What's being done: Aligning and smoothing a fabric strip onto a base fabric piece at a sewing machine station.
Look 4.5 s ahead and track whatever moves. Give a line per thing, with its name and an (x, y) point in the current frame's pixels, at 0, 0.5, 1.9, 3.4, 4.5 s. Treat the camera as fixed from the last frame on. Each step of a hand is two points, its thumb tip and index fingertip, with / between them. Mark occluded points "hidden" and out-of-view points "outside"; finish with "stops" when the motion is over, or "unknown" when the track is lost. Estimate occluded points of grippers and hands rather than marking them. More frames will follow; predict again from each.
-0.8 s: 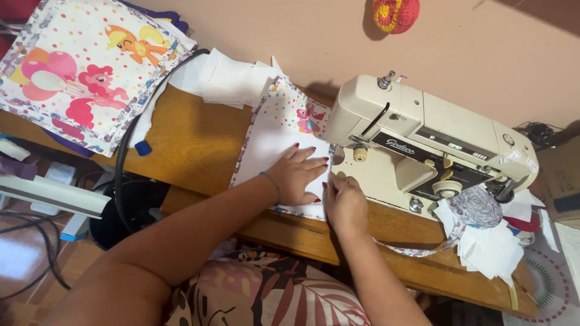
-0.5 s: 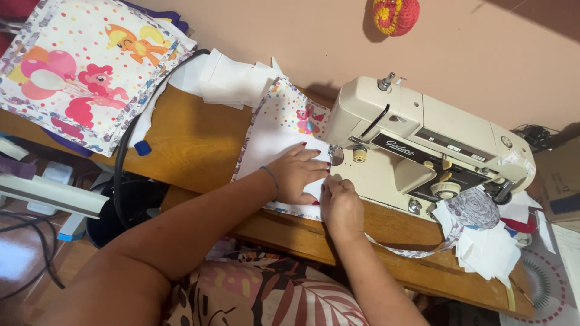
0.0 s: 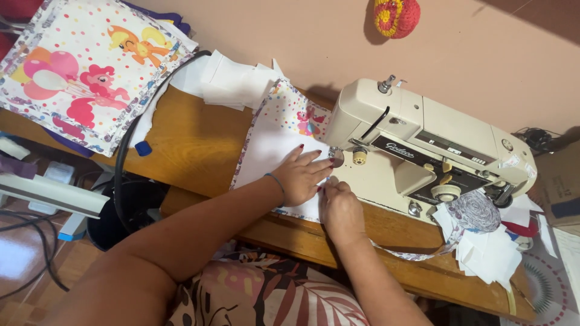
white pony-print fabric piece: (281, 149) (280, 149) (280, 150) (280, 145) (286, 129)
patterned fabric strip: (386, 251) (385, 250) (382, 243) (381, 242) (384, 231)
left hand: (316, 188)/(331, 168) (313, 191)/(328, 171) (318, 197)/(328, 180) (315, 188)/(327, 174) (316, 174)/(329, 161)
right hand: (324, 191)/(326, 186) (326, 194)/(326, 179) (553, 161)/(533, 169) (324, 189)/(325, 183) (327, 177)/(328, 168)

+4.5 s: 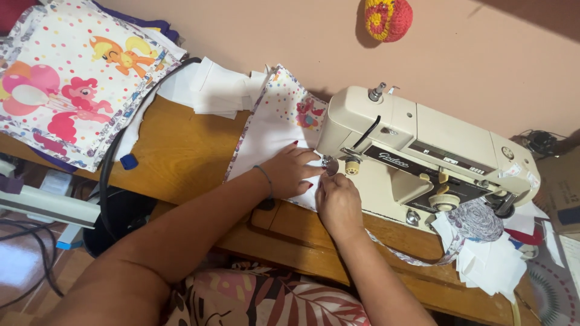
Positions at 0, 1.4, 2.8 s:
left hand: (310, 184)/(324, 171) (311, 207)/(310, 204) (311, 203)/(320, 189)
right hand: (322, 187)/(323, 178) (324, 195)/(327, 186) (321, 199)/(323, 189)

